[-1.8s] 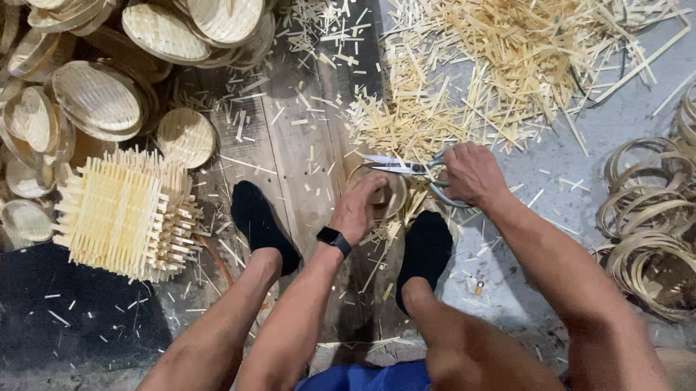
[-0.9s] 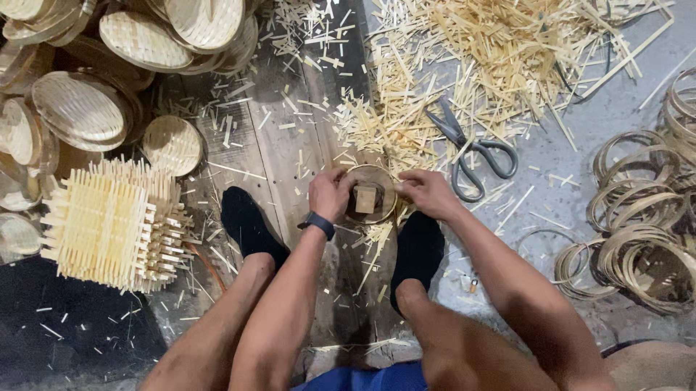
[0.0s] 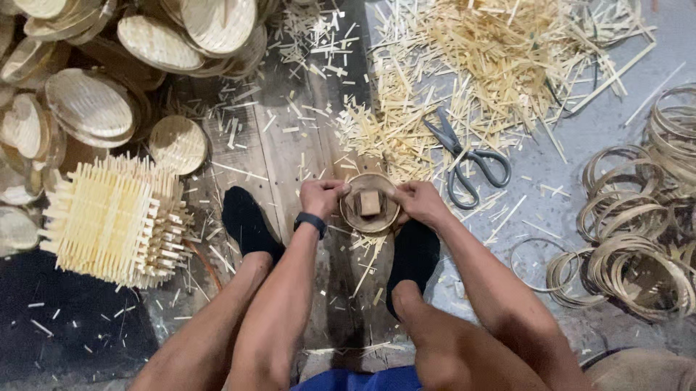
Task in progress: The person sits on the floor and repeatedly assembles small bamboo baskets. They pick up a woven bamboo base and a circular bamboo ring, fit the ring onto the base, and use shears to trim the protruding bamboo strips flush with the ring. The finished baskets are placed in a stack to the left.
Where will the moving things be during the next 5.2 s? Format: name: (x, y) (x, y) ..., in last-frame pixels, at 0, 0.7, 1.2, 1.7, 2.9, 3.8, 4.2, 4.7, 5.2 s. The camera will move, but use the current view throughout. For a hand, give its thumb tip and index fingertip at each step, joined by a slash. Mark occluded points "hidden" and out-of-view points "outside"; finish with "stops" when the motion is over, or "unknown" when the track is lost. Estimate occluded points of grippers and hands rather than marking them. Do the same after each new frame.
round wooden mold with handle: (370, 203) (362, 196) (360, 210) (388, 199) (351, 184) (340, 191) hidden hidden hidden
small round bamboo basket: (370, 203) (360, 192) (352, 194) (201, 11) hidden hidden hidden hidden hidden
woven bamboo basket base: (103, 223) (103, 223) (103, 223) (103, 223) (85, 212) (165, 134) (344, 188) (337, 180) (348, 180)
left hand: (344, 185)/(341, 183) (344, 203)/(344, 197) (340, 182)/(344, 186) (174, 72)/(192, 64) (123, 207)/(123, 204) (210, 193)/(205, 176) (337, 225)/(317, 200) (313, 195)/(307, 184) (286, 191)/(275, 184)
right hand: (390, 194)/(394, 197) (390, 195)/(389, 203) (367, 212)/(371, 208) (404, 195)/(394, 197) (372, 193)/(368, 209) (384, 182)/(376, 187) (377, 189)/(378, 187) (384, 179)/(390, 173) (593, 182)/(631, 176)

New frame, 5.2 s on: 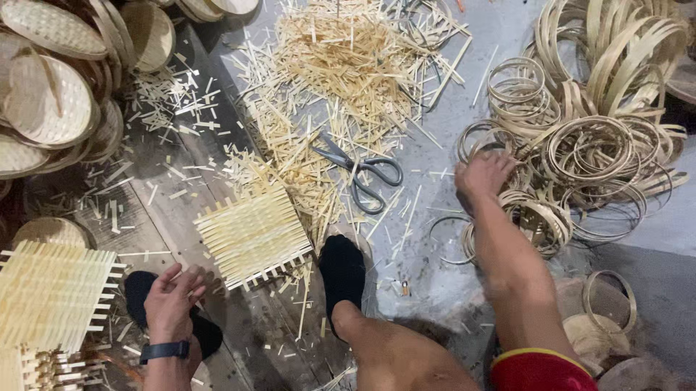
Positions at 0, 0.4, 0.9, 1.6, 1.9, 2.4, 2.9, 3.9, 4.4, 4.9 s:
thin bamboo ring: hidden hidden hidden (301, 299) (295, 304) (294, 306) (269, 290) (265, 272) (239, 270) (292, 281)
bunch of bamboo rings: (486, 147) (434, 169) (417, 178) stops
left hand: (193, 270)/(180, 266) (183, 270)/(171, 266) (203, 246)/(194, 239) (245, 226)/(276, 254) (230, 231)/(267, 272) (212, 242)/(257, 279) (222, 277)/(262, 290) (208, 257)/(219, 285) (172, 268)/(189, 294) (252, 256)/(246, 277)
right hand: (460, 165)/(482, 152) (418, 208)/(417, 200) (397, 222)/(376, 208) (280, 269)/(268, 262) (266, 282)/(250, 270) (267, 280)/(260, 272) (285, 279)/(281, 275) (295, 222)/(293, 234) (354, 205)/(335, 210) (297, 232)/(323, 245)

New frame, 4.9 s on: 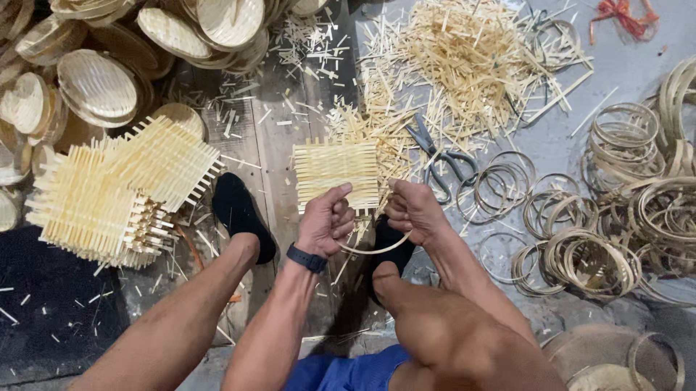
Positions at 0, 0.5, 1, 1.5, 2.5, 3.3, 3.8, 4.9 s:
thin bamboo ring: (371, 219) (370, 213) (369, 212) (347, 189) (336, 178) (341, 181) (339, 181) (349, 181)
left hand: (346, 186)/(334, 201) (331, 187)/(329, 212) (337, 172)/(333, 192) (304, 160)/(312, 177) (310, 177)/(305, 172) (314, 179)/(309, 175) (315, 178)/(310, 173) (342, 157)/(340, 151)
right hand: (391, 180)/(409, 199) (403, 171)/(410, 194) (392, 167)/(398, 187) (378, 184)/(376, 180) (361, 170)/(365, 164) (364, 174)/(368, 169) (364, 170)/(368, 166) (379, 143)/(383, 156)

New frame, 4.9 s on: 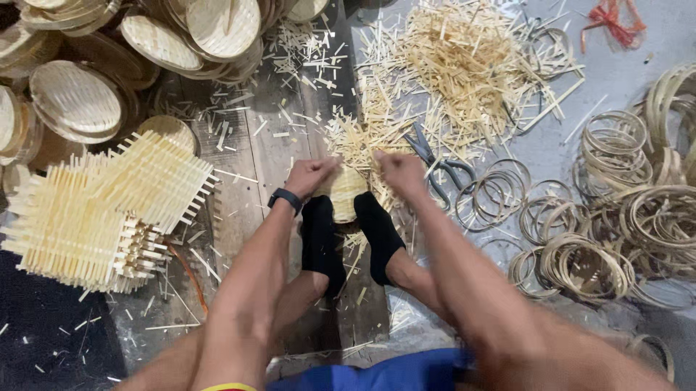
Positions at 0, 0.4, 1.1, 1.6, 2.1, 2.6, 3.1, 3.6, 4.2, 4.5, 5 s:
metal shears: (435, 164) (435, 164) (440, 186) (398, 200) (396, 183) (395, 182) (390, 182) (389, 186) (400, 187) (392, 186) (386, 187)
round wooden mold with handle: hidden hidden (352, 182) (348, 188) (348, 188) (350, 188) (354, 194) (356, 198) (351, 195) (353, 197) (355, 200)
woven bamboo basket base: (346, 190) (342, 175) (355, 180) (349, 187) (349, 187) (353, 187) (356, 193) (357, 197) (353, 194) (355, 196) (356, 199)
left hand: (337, 169)/(334, 162) (338, 193)/(343, 185) (352, 203)/(356, 171) (358, 202)/(347, 176) (356, 208)/(350, 177) (341, 206)/(358, 179) (357, 205)/(353, 183) (349, 210)/(363, 189) (349, 206)/(356, 180) (361, 207)/(362, 183) (361, 210)/(357, 186)
right hand: (376, 156)/(380, 169) (481, 181)/(487, 178) (444, 217)/(453, 199) (398, 217)/(417, 200) (407, 197)/(421, 184) (406, 195)/(423, 180) (403, 198)/(420, 182) (406, 198)/(420, 185) (411, 198)/(428, 190) (402, 202)/(422, 188) (403, 200)/(419, 189)

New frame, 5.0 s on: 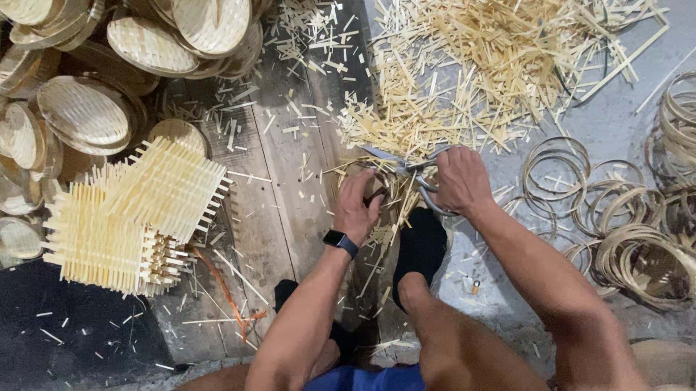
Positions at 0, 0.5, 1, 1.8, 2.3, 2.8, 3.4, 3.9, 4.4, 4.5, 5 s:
metal shears: (409, 168) (410, 167) (410, 168) (423, 166) (465, 211) (474, 135) (466, 141) stops
round wooden mold with handle: (370, 187) (371, 190) (365, 191) (366, 192) (360, 186) (355, 188) (374, 195) (376, 194) (373, 198) (378, 197) (373, 217)
woven bamboo basket base: (370, 187) (369, 190) (364, 191) (366, 192) (360, 186) (354, 188) (373, 193) (374, 194) (369, 196) (374, 194) (363, 195)
left hand: (378, 197)/(372, 172) (369, 205)/(380, 180) (371, 207)/(378, 184) (361, 211)/(379, 198) (372, 201)/(373, 180) (340, 173)/(324, 165) (356, 174)/(349, 171) (352, 196)/(353, 198) (355, 205)/(354, 200) (356, 204)/(353, 195) (358, 195)/(361, 181)
right hand: (431, 181)/(450, 168) (429, 182)/(449, 166) (426, 184)/(444, 165) (435, 179)/(454, 169) (480, 215)/(486, 213) (467, 160)/(494, 149) (392, 172)/(395, 172) (400, 195)/(400, 197) (400, 196)/(402, 198) (395, 200)/(399, 194) (372, 208)/(375, 201)

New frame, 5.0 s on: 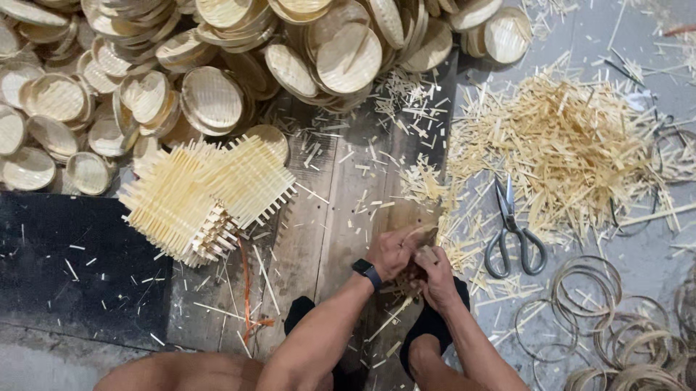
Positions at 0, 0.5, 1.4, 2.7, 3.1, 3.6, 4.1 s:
round wooden mold with handle: (419, 261) (443, 262) (404, 237) hidden hidden hidden hidden
woven bamboo basket base: (415, 239) (371, 127) hidden (475, 218) (482, 216) (488, 191) outside
woven bamboo basket base: (248, 180) (248, 180) (248, 180) (397, 236) (398, 234) (399, 230) (402, 230)
left hand: (418, 235)/(420, 226) (340, 100)/(349, 114) (326, 203)/(325, 181) (374, 237)/(367, 228) (375, 234)/(369, 227) (376, 230)/(370, 222) (379, 228)/(370, 220)
right hand: (418, 253)/(419, 249) (458, 264)/(449, 266) (416, 240)/(412, 237) (476, 236)/(484, 241) (505, 231)/(513, 229) (514, 202)/(518, 201) outside

